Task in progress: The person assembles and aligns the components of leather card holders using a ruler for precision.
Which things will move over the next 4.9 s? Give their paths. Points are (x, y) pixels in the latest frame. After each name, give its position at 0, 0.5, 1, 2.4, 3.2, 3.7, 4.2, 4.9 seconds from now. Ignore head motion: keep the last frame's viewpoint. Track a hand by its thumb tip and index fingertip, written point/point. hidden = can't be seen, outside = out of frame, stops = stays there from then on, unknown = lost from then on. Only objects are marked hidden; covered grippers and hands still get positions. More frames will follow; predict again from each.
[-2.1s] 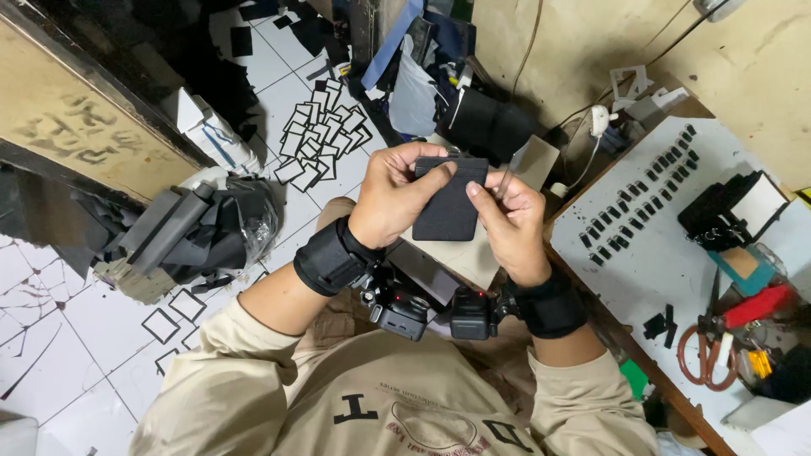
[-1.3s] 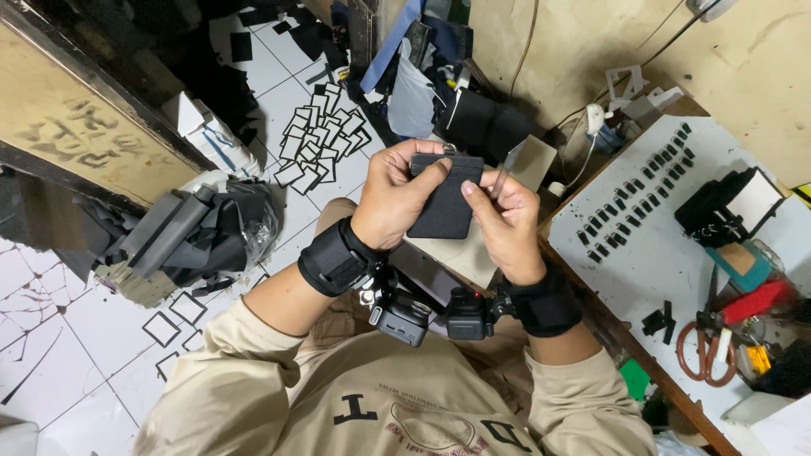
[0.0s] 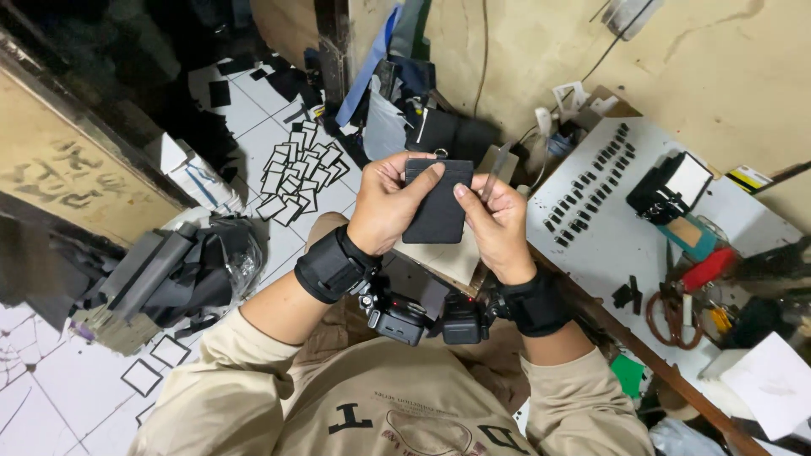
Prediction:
black leather card holder with metal ring: (436, 203) (517, 220) (614, 241) (676, 207) stops
steel ruler: (493, 176) (585, 212) (672, 310) (685, 313) (537, 251) (533, 245) (532, 246) (527, 232)
black card holder with white window: hidden (466, 185) (466, 185) hidden (432, 196) (429, 193) (432, 198) (440, 192)
left hand: (439, 169)/(444, 167) (486, 217)/(489, 207) (594, 230)/(591, 228) (504, 159)/(483, 166) (432, 187)/(419, 186) (422, 185)/(417, 174) (420, 192)/(412, 182) (438, 185)/(437, 182)
right hand: (459, 188)/(456, 187) (552, 217)/(545, 223) (658, 295)/(650, 285) (645, 322)/(647, 318) (524, 275)/(531, 265) (523, 269)/(529, 257) (521, 268)/(526, 257) (530, 258)/(536, 242)

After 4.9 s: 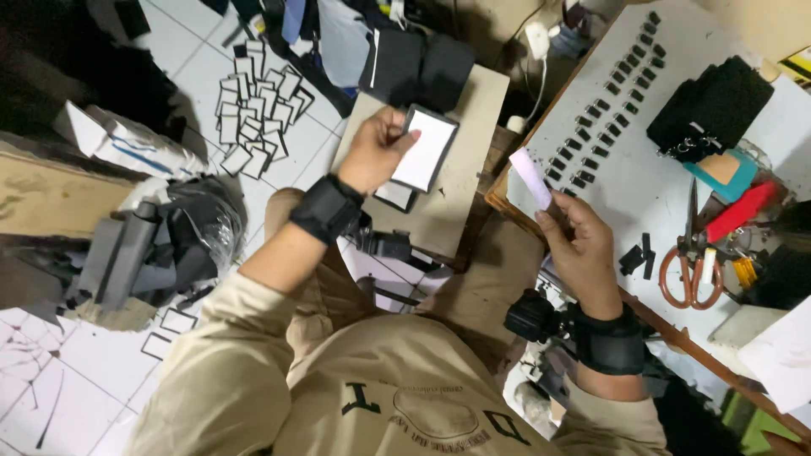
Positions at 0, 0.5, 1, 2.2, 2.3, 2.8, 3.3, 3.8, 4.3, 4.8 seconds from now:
steel ruler: (535, 184) (457, 192) (450, 194) (446, 193) (446, 193) (443, 189) (444, 192) (442, 193) (429, 194) (435, 197)
black card holder with white window: (422, 148) (413, 232) (409, 234) (422, 225) (423, 224) (420, 224) (413, 232) (414, 229) (395, 218) (396, 219)
small black tab with metal ring: hidden hidden hidden (584, 219) (584, 219) (584, 219) (584, 219) (584, 219) (584, 219) (566, 191)
left hand: (418, 133)/(416, 130) (407, 195)/(415, 172) (406, 199)/(420, 178) (410, 197)/(417, 182) (408, 195)/(417, 181) (405, 189)/(416, 176) (407, 193)/(421, 176) (405, 195)/(417, 184) (377, 189)/(383, 182) (382, 193)/(388, 188)
right hand: (541, 216)/(547, 194) (481, 217)/(481, 182) (475, 216)/(478, 187) (476, 216)/(473, 187) (476, 215)/(472, 185) (473, 214)/(470, 183) (470, 216)/(470, 183) (468, 214)/(467, 185) (626, 133)/(635, 112) (554, 200)/(565, 191)

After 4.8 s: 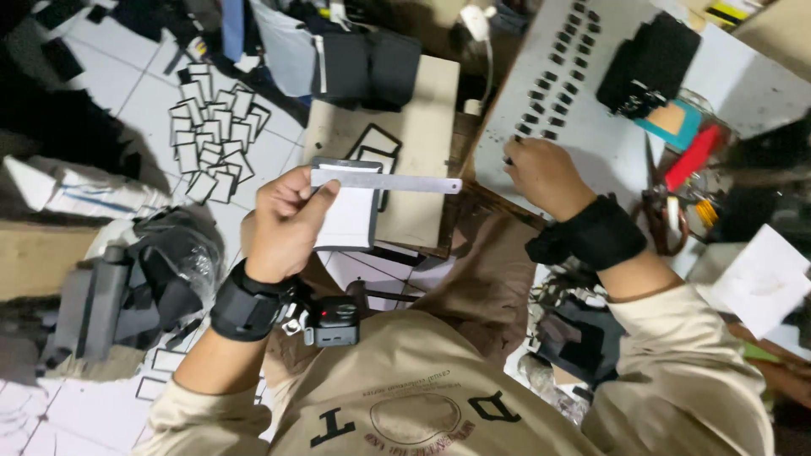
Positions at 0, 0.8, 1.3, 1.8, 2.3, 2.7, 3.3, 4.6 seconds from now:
steel ruler: (387, 182) (373, 170) (373, 171) (364, 175) stops
small black tab with metal ring: (511, 160) (509, 131) (383, 179) (373, 193) (363, 194) (361, 199) (368, 191) (293, 205)
left hand: (335, 186)/(340, 181) (313, 184)/(322, 170) (309, 187)/(322, 174) (312, 188)/(321, 173) (314, 191)/(323, 176) (319, 193)/(326, 180) (313, 192)/(323, 178) (321, 195)/(331, 180)
right hand: (507, 172)/(515, 162) (520, 132)/(518, 122) (423, 136)/(416, 129) (400, 164)/(394, 156) (397, 161)/(393, 155) (397, 161)/(395, 157) (397, 162)/(394, 154) (336, 161)/(335, 150)

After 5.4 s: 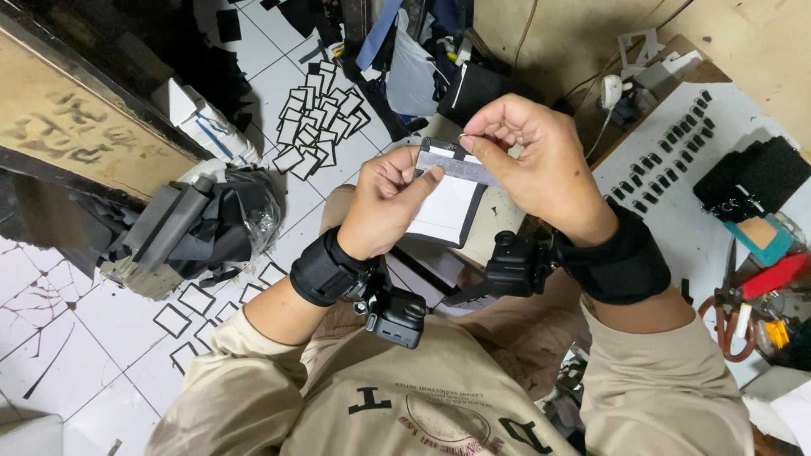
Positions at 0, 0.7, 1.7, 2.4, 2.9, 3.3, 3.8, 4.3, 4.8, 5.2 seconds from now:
steel ruler: (479, 174) (479, 176) (478, 177) (477, 175) (492, 171) (502, 175) (545, 179) (548, 193) stops
black card holder with white window: (447, 195) (448, 196) (447, 197) (446, 196) (450, 192) (449, 176) (469, 187) (472, 197) stops
small black tab with metal ring: (461, 149) (461, 151) (460, 151) (459, 149) (457, 144) (468, 122) (468, 131) (472, 142) stops
left hand: (440, 171)/(452, 162) (440, 173)/(452, 163) (440, 174)/(451, 162) (437, 172)/(450, 162) (440, 176)/(450, 163) (443, 160)/(460, 135) (463, 152)/(467, 113) (461, 131)/(475, 136) (466, 141)/(474, 141) (466, 145)/(474, 143)
right hand: (465, 145)/(471, 135) (465, 145)/(470, 134) (464, 146)/(468, 134) (479, 142)/(478, 123) (503, 182)/(509, 174) (448, 196)/(462, 159) (493, 174)/(489, 188) (495, 182)/(490, 191) stops

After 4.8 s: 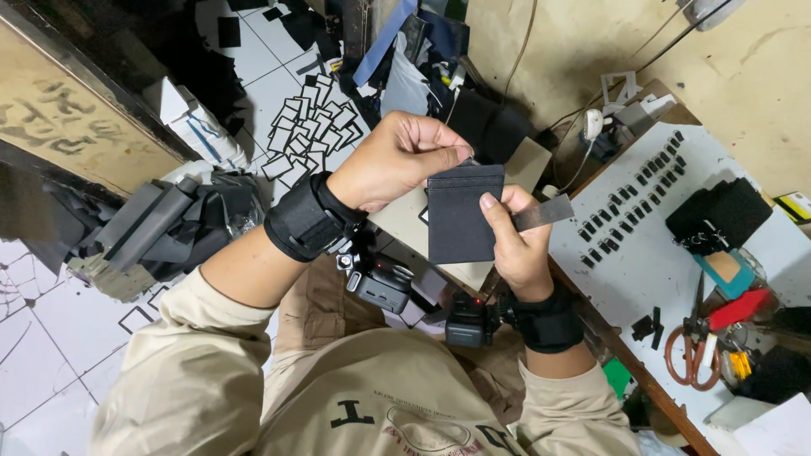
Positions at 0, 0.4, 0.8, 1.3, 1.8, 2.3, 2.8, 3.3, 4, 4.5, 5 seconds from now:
steel ruler: (540, 214) (542, 215) (539, 214) (539, 212) (536, 211) (532, 215) (527, 211) (526, 220) (519, 273) (519, 283) (506, 278)
black card holder with white window: (464, 214) (464, 215) (465, 211) (464, 208) (462, 206) (462, 210) (459, 207) (451, 213) (436, 259) (438, 267) (434, 261)
small black tab with metal ring: (470, 161) (471, 161) (468, 155) (471, 153) (468, 152) (467, 155) (462, 154) (461, 156) (452, 197) (458, 205) (453, 206)
left hand: (463, 156)/(470, 156) (463, 159)/(470, 158) (455, 165)/(470, 156) (464, 175)/(472, 158) (463, 171)/(468, 160) (463, 174)/(470, 165) (458, 176)/(466, 165) (451, 187)/(460, 182) (443, 228)/(450, 226) (450, 235)/(458, 231) (447, 226)/(454, 220)
right hand: (487, 199)/(481, 209) (486, 200)/(481, 208) (487, 196)/(482, 205) (488, 193)/(482, 203) (485, 193)/(478, 200) (483, 196)/(477, 204) (480, 194)/(474, 201) (477, 201)/(472, 207) (467, 245)/(461, 250) (470, 254)/(461, 260) (462, 248)/(457, 256)

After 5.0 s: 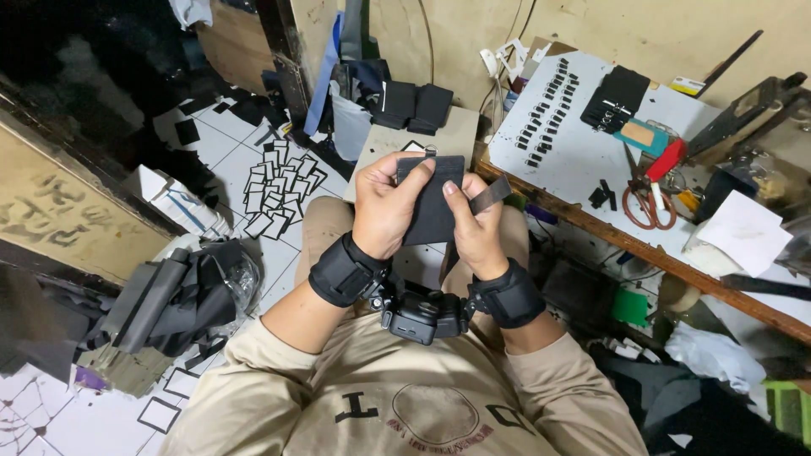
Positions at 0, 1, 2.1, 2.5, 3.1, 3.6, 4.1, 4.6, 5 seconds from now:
steel ruler: (489, 196) (500, 192) (577, 214) (578, 221) (580, 221) (577, 220) (575, 219) stops
black card holder with white window: (430, 200) (449, 191) (532, 198) (534, 199) (534, 201) (534, 204) (529, 207) stops
small black tab with metal ring: (430, 152) (455, 150) (547, 161) (552, 165) (551, 167) (549, 170) (544, 173) stops
left hand: (430, 164)/(433, 159) (453, 161)/(455, 157) (544, 174)/(548, 157) (547, 174)/(550, 170) (544, 175)/(545, 176) (543, 179)/(545, 177) (540, 181)/(543, 176) (538, 184)/(539, 180) (538, 183)/(538, 182)
right hand: (448, 186)/(446, 195) (467, 181)/(461, 186) (549, 195)/(540, 198) (550, 199)/(543, 206) (549, 199)/(541, 208) (548, 198)/(539, 198) (544, 201)/(536, 198) stops

